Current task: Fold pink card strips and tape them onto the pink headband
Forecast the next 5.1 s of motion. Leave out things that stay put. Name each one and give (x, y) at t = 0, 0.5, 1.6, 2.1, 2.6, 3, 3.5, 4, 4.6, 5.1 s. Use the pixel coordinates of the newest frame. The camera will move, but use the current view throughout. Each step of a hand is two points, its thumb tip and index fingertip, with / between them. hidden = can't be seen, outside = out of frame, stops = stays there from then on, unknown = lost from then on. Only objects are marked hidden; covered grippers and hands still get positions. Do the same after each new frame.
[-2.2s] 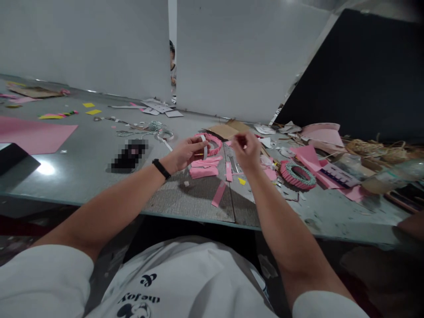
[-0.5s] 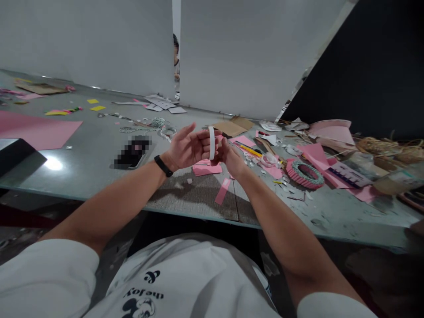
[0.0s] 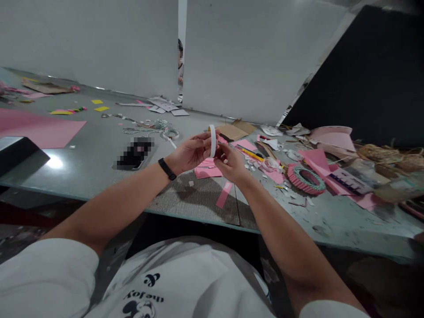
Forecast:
left hand: (212, 141)/(216, 132) (213, 139)/(217, 136) (225, 144)/(212, 153) (214, 136)/(207, 143) (216, 130)/(209, 143) (221, 158)/(219, 150) (220, 156)/(210, 156) (217, 155)/(209, 156) (217, 147)/(209, 155) (212, 146)/(211, 150)
right hand: (209, 157)/(210, 154) (211, 150)/(215, 157) (215, 156)/(216, 153) (215, 160)/(213, 153) (211, 157)/(211, 153) (216, 146)/(215, 140) (217, 148)/(217, 148) (215, 147)/(219, 149) (220, 144)/(222, 146) (220, 145)/(228, 139)

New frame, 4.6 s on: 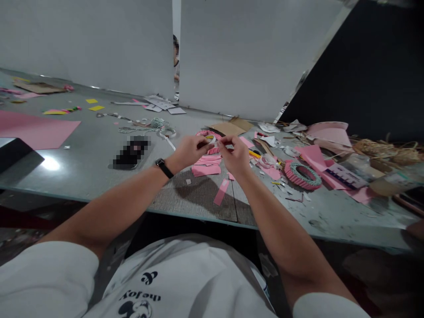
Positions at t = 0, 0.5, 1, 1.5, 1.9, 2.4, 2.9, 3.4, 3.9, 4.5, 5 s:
white tape roll with yellow core: (208, 142) (209, 141) (207, 140) (209, 142) (193, 133) (184, 140) (174, 146) stops
folded pink card strip: hidden hidden hidden hidden (208, 158) (208, 158) (213, 160) (213, 154) (207, 142) (210, 148) (210, 150)
left hand: (213, 145)/(205, 153) (209, 144)/(207, 148) (211, 149)/(206, 152) (211, 150)/(207, 154) (196, 137)/(193, 140) (184, 147)/(179, 148) (205, 165)/(207, 166) (208, 163)/(206, 164) (213, 143)/(209, 149) (217, 145)/(213, 147) (215, 140)/(212, 145)
right hand: (217, 142)/(219, 144) (216, 143)/(224, 136) (214, 151)/(213, 149) (216, 151)/(214, 152) (232, 146)/(231, 143) (218, 170)/(209, 154) (223, 168)/(212, 150) (215, 154)/(214, 138) (225, 143)/(212, 137) (229, 137)/(213, 135) (224, 138)/(209, 137)

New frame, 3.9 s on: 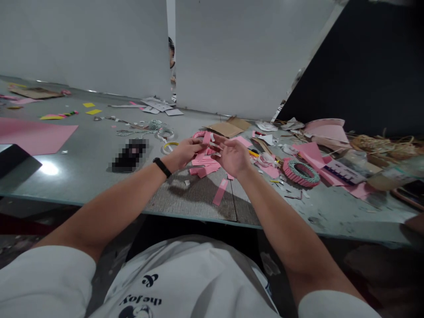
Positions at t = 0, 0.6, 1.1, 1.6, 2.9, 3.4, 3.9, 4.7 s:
white tape roll with yellow core: (171, 148) (171, 148) (171, 148) (171, 148) hidden hidden (163, 136) (214, 140)
left hand: (211, 143)/(208, 150) (214, 146)/(211, 148) (213, 141)/(210, 145) (214, 148)/(207, 152) (179, 160)/(177, 155) (179, 156)/(177, 152) (191, 150)/(180, 142) (204, 157)/(214, 151)
right hand: (223, 144)/(210, 138) (226, 138)/(211, 136) (222, 139)/(207, 138) (217, 142)/(215, 134) (222, 145)/(220, 147) (219, 149)/(218, 152) (217, 149)/(216, 152) (208, 154)/(218, 132)

